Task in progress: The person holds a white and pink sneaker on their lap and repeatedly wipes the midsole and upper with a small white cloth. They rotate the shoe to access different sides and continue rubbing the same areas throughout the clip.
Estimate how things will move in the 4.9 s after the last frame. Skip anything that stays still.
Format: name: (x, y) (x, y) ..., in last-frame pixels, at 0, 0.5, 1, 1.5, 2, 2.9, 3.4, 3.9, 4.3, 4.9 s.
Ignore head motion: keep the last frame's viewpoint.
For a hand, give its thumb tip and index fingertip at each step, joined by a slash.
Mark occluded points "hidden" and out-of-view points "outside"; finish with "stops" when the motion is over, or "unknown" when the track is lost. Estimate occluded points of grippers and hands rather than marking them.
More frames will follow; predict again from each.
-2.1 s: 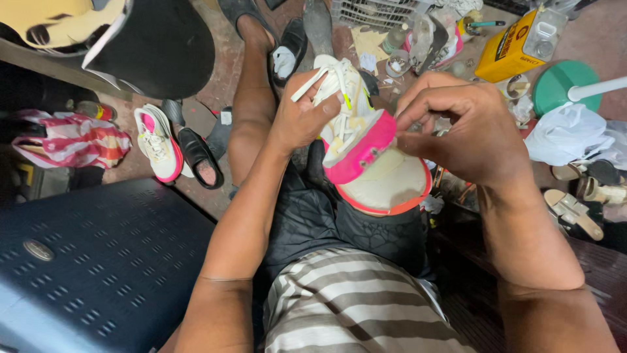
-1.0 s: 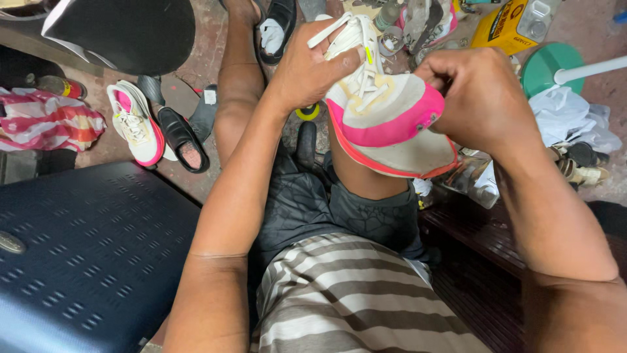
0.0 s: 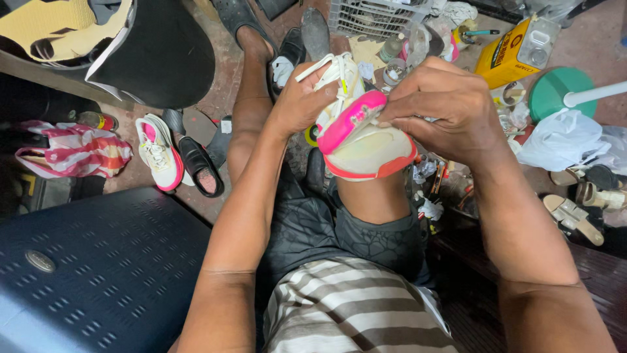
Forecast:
white and pink sneaker with loose sole: (359, 120) (362, 123) (363, 125) (368, 135) (372, 132) (377, 128) (371, 125) (386, 124) (397, 124) (395, 111)
small white cloth: (380, 121) (385, 125) (398, 153) (427, 156) (426, 166) (426, 166) (459, 160) (439, 149) (451, 120) (413, 128)
left hand: (338, 88)/(348, 73) (347, 95)/(354, 84) (350, 95)/(348, 89) (353, 99)/(349, 91) (359, 97)/(357, 85) (363, 94)/(357, 86) (354, 91)/(355, 89) (358, 92)/(357, 91) (373, 90)/(371, 84) (379, 85)/(375, 72)
right hand: (384, 120)/(383, 110) (386, 120)/(395, 111) (408, 155)/(409, 151) (429, 162)/(438, 150) (433, 169)/(437, 159) (436, 172)/(435, 159) (471, 151)/(478, 153) (457, 151)/(467, 137) (458, 129)/(467, 129) (413, 118)/(432, 118)

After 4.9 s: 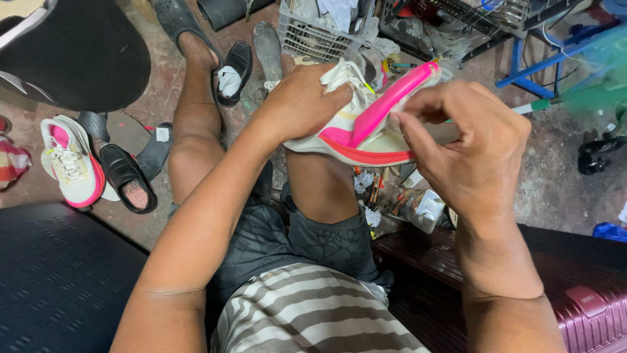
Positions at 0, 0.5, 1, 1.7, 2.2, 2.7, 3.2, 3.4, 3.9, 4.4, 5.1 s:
white and pink sneaker with loose sole: (361, 116) (367, 117) (370, 123) (377, 113) (376, 111) (375, 113) (374, 118) (375, 121) (374, 127) (372, 133) (364, 140)
small white cloth: (394, 118) (426, 94) (437, 89) (377, 152) (377, 150) hidden hidden hidden hidden hidden hidden
left hand: (349, 89)/(342, 80) (356, 91)/(346, 85) (357, 94)/(352, 85) (363, 90)/(347, 78) (360, 86)/(342, 76) (365, 97)/(351, 73) (367, 96)/(357, 88) (366, 97)/(357, 91) (368, 103)/(361, 92) (367, 110)/(360, 96) (353, 115)/(347, 100)
right hand: (393, 109)/(411, 109) (433, 97)/(444, 96) (442, 88)/(455, 85) (379, 155)/(383, 148) (374, 159)/(386, 147) (393, 155)/(398, 144) (367, 159)/(379, 150) (372, 160)/(379, 148) (378, 168)/(381, 156) (411, 179)/(416, 165) (414, 176)/(417, 165)

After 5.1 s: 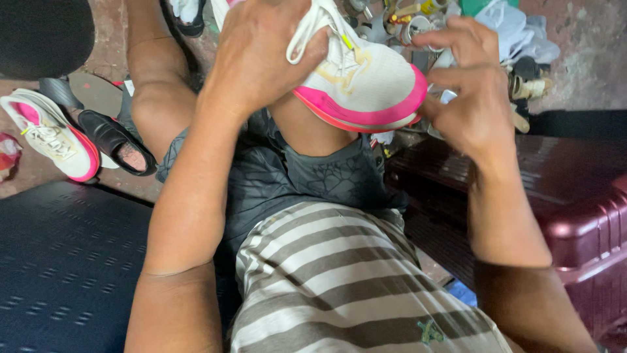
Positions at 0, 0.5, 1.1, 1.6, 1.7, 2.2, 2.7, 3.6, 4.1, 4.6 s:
white and pink sneaker with loose sole: (341, 69) (328, 66) (320, 58) (335, 44) (339, 39) (341, 41) (345, 44) (311, 41) (327, 30) (326, 23)
small white cloth: hidden (396, 112) (384, 104) hidden hidden hidden (422, 75) (354, 20) (340, 39) (349, 23)
left hand: (320, 37)/(309, 17) (296, 17)/(289, 2) (291, 15)/outside (311, 6)/outside outside (323, 3)/outside (319, 8)/outside outside outside outside
right hand: (412, 102)/(414, 87) (402, 112)/(399, 92) (385, 110)/(377, 87) (379, 86)/(382, 64) (359, 88)/(364, 69) (347, 93)/(353, 80) (427, 79)/(429, 70) (378, 33)/(371, 18) (363, 46)/(346, 36) (353, 39)/(367, 9)

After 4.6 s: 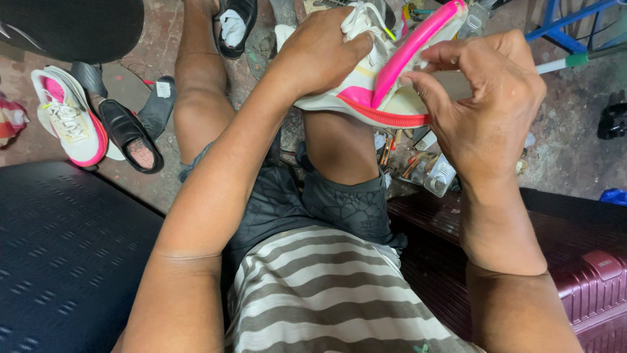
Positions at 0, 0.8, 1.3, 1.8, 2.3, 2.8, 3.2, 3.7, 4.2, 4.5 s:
white and pink sneaker with loose sole: (372, 69) (375, 68) (377, 70) (376, 67) (375, 69) (372, 64) (386, 58) (383, 65) (381, 64) (378, 64)
small white cloth: (411, 71) (394, 96) (387, 100) (457, 57) (460, 56) (391, 89) (396, 100) (381, 106) hidden hidden
left hand: (368, 36)/(361, 21) (369, 36)/(359, 8) (369, 36)/(358, 11) (363, 36)/(340, 8) (360, 40)/(336, 11) (358, 34)/(343, 12) (369, 80)/(350, 37) (363, 87)/(353, 44) (366, 90)/(361, 49) (366, 88)/(358, 51)
right hand: (410, 84)/(430, 64) (403, 100)/(414, 94) (394, 102)/(413, 107) (466, 65)/(481, 83) (461, 56)/(482, 81) (400, 90)/(418, 111) (404, 106)/(416, 116) (394, 110)/(391, 117) (383, 109)/(382, 113) (380, 110)/(382, 116)

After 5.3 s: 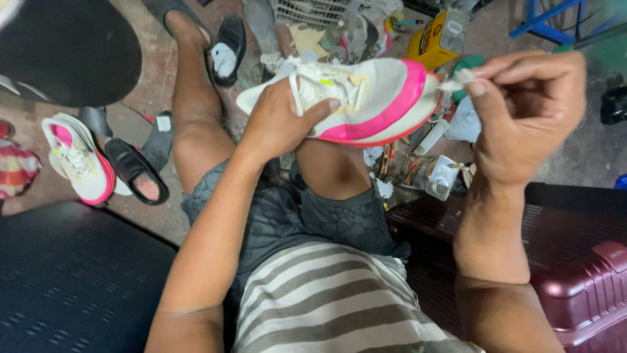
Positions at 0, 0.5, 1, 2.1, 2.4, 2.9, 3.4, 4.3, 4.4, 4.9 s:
white and pink sneaker with loose sole: (348, 100) (340, 104) (340, 106) (333, 123) (330, 122) (329, 138) (321, 147) (320, 149) (320, 149) (326, 147)
small white cloth: (458, 81) (415, 97) (414, 91) (407, 110) (426, 105) (398, 163) (370, 151) hidden hidden hidden
left hand: (335, 105)/(327, 87) (322, 111)/(320, 96) (325, 114)/(322, 102) (322, 132)/(317, 120) (310, 132)/(308, 116) (319, 139)/(315, 134) (319, 155)/(314, 140) (328, 164)/(318, 146) (325, 153)/(317, 145) (324, 152)/(318, 149)
right hand: (475, 76)/(510, 72) (425, 101)/(451, 97) (420, 86)/(439, 81) (409, 110)/(435, 91) (433, 107)/(463, 85) (404, 165)/(419, 154) (375, 154)/(384, 136) (374, 149)/(373, 134) (373, 149)/(372, 134) (387, 159)/(377, 147)

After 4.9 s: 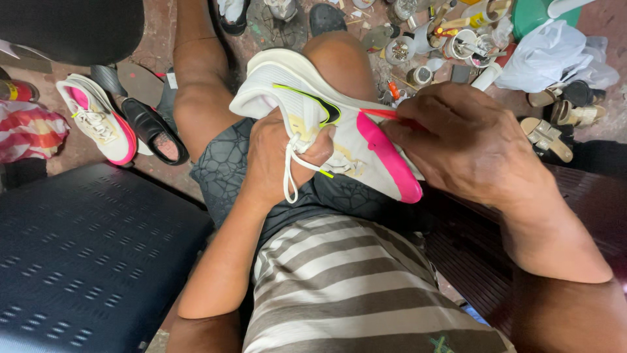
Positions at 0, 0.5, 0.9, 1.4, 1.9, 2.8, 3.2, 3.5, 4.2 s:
white and pink sneaker with loose sole: (333, 127) (331, 129) (336, 127) (335, 126) (336, 128) (340, 127) (333, 116) stops
small white cloth: hidden hidden hidden hidden (367, 116) (437, 189) (401, 123) (408, 124) (422, 125)
left hand: (330, 134)/(324, 129) (330, 138)/(324, 130) (336, 139)/(328, 128) (338, 139)/(329, 130) (333, 135)/(328, 124) (324, 115)/(315, 116) (324, 107)/(312, 108) (325, 110)/(315, 106) (318, 97)/(309, 94)
right hand: (406, 146)/(393, 132) (404, 140)/(387, 125) (379, 126)/(375, 112) (378, 134)/(369, 117) (384, 133)/(375, 119) (457, 193)/(440, 181) (414, 135)/(409, 120) (373, 107)/(375, 101) (435, 133)/(426, 123)

